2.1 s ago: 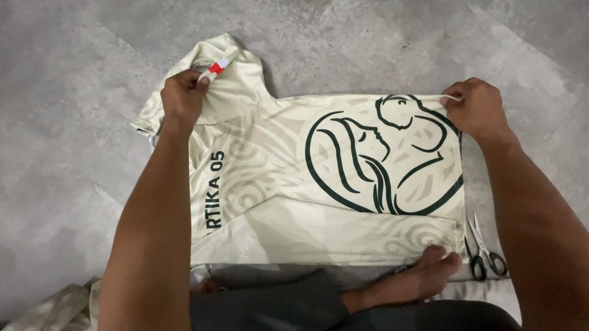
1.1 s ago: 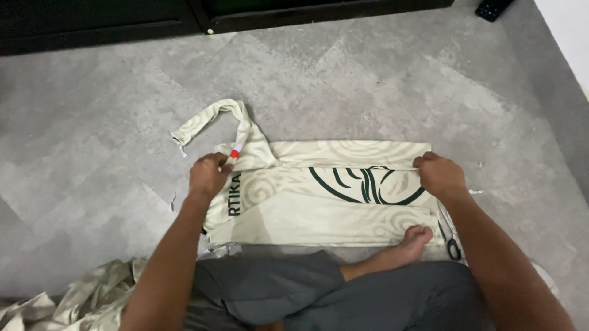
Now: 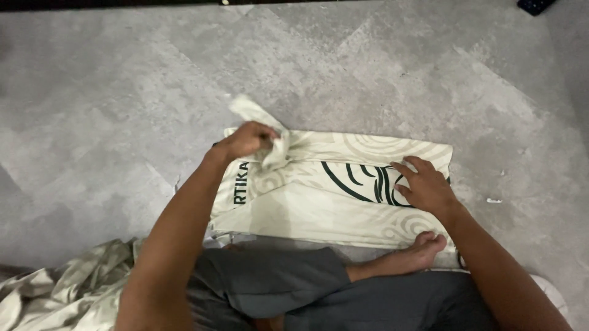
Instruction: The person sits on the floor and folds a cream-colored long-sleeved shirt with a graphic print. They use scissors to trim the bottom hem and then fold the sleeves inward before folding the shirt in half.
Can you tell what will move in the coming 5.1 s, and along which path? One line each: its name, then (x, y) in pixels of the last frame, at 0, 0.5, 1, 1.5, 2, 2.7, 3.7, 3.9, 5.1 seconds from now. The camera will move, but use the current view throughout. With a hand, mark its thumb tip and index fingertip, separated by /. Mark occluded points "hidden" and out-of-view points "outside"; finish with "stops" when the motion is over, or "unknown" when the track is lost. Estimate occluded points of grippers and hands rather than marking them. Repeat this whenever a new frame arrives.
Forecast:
black-handled scissors: (462, 260) (462, 260) (462, 260) (462, 260) (462, 260) (462, 260) (470, 223) (452, 206) (330, 207)
left hand: (270, 145)/(277, 141) (282, 177)/(280, 164) (279, 208)/(288, 205) (307, 190)/(304, 173) (306, 167)/(302, 164) (325, 180)/(322, 178) (331, 180)/(328, 181) (330, 177)/(328, 180) (309, 164)/(310, 168)
right hand: (397, 185)/(395, 165) (332, 191)/(326, 164) (315, 211)/(299, 199) (317, 186)/(319, 165) (317, 191)/(310, 180) (443, 201)/(445, 196) (473, 226)/(472, 221) (454, 204)/(453, 194) (332, 223)/(323, 202)

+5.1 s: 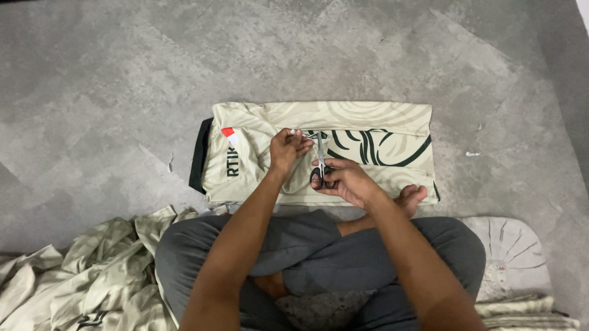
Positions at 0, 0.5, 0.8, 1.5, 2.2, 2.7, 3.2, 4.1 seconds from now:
left hand: (299, 130)/(300, 134) (300, 133)/(304, 136) (297, 133)/(301, 136) (297, 133)/(300, 137) (296, 132)/(298, 137) (306, 135)/(305, 140) (312, 138)/(311, 143) (305, 136)/(305, 141)
right hand: (324, 180)/(314, 163) (322, 179)/(327, 158) (329, 167)/(329, 153) (321, 176)/(320, 162) (306, 169)/(308, 173) (310, 163)/(311, 163) (310, 160)/(313, 161) (312, 162)/(315, 158)

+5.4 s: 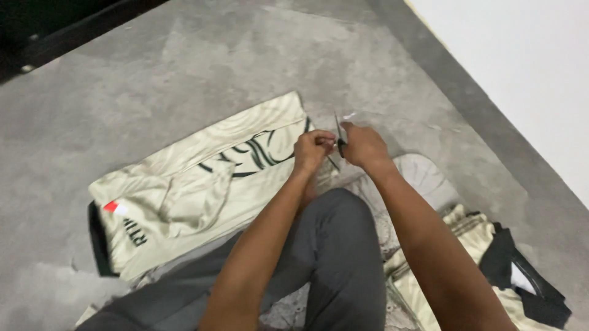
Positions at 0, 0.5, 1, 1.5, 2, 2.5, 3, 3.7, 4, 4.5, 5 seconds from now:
cream long-sleeved shirt with graphic print: (210, 184) (210, 184) (210, 184) (210, 184) (214, 184) (219, 184) (222, 181) (215, 182) (219, 182) (221, 181) (215, 182)
black-handled scissors: (341, 140) (377, 166) stops
left hand: (330, 143)/(333, 136) (354, 159)/(364, 148) (251, 174)/(255, 169) (118, 215)/(115, 197) (110, 221)/(109, 195) (118, 214)/(118, 202) (120, 198)/(122, 196) (116, 197)/(106, 191) (123, 198)/(113, 192) (113, 195)/(108, 193) (106, 202)/(94, 189)
right hand: (343, 150)/(342, 126) (389, 166)/(394, 150) (300, 158)/(298, 139) (216, 191)/(198, 182) (224, 195)/(210, 186) (233, 152)/(233, 153) (276, 131)/(276, 127) (268, 127)/(268, 111) (270, 137)/(268, 122) (276, 109)/(277, 111) (277, 113)/(270, 113)

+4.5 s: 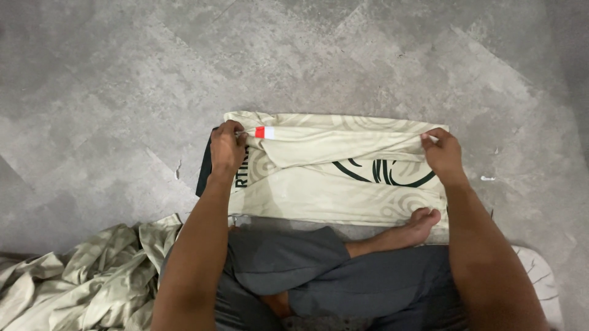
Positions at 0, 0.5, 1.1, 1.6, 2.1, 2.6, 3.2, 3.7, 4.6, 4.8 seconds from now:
left hand: (242, 135)/(240, 130) (237, 139)/(237, 123) (248, 142)/(244, 124) (261, 142)/(243, 119) (274, 147)/(261, 122) (257, 130)/(240, 116) (228, 122)/(223, 116) (220, 122)/(221, 115) (248, 129)/(242, 125) (241, 134)/(240, 127)
right hand: (425, 137)/(423, 138) (431, 143)/(424, 139) (437, 148)/(430, 139) (435, 157)/(428, 148) (362, 151)/(369, 132) (384, 141)/(405, 127) (383, 141)/(404, 128) unknown

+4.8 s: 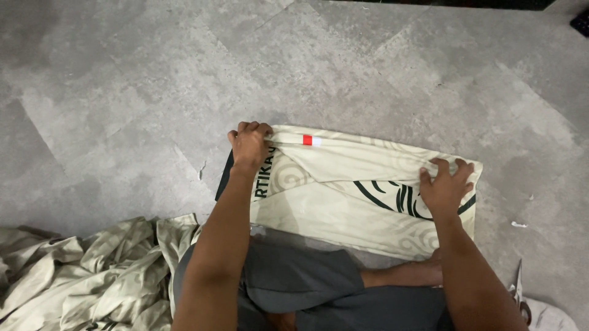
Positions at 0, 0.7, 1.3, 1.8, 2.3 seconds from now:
left hand: (269, 142)/(268, 135) (258, 129)/(259, 126) (254, 128)/(260, 126) (257, 131)/(265, 126) (261, 130)/(260, 129)
right hand: (425, 171)/(435, 164) (442, 170)/(450, 172) (475, 172)/(481, 171) (469, 175)/(479, 168) (462, 180)/(476, 177)

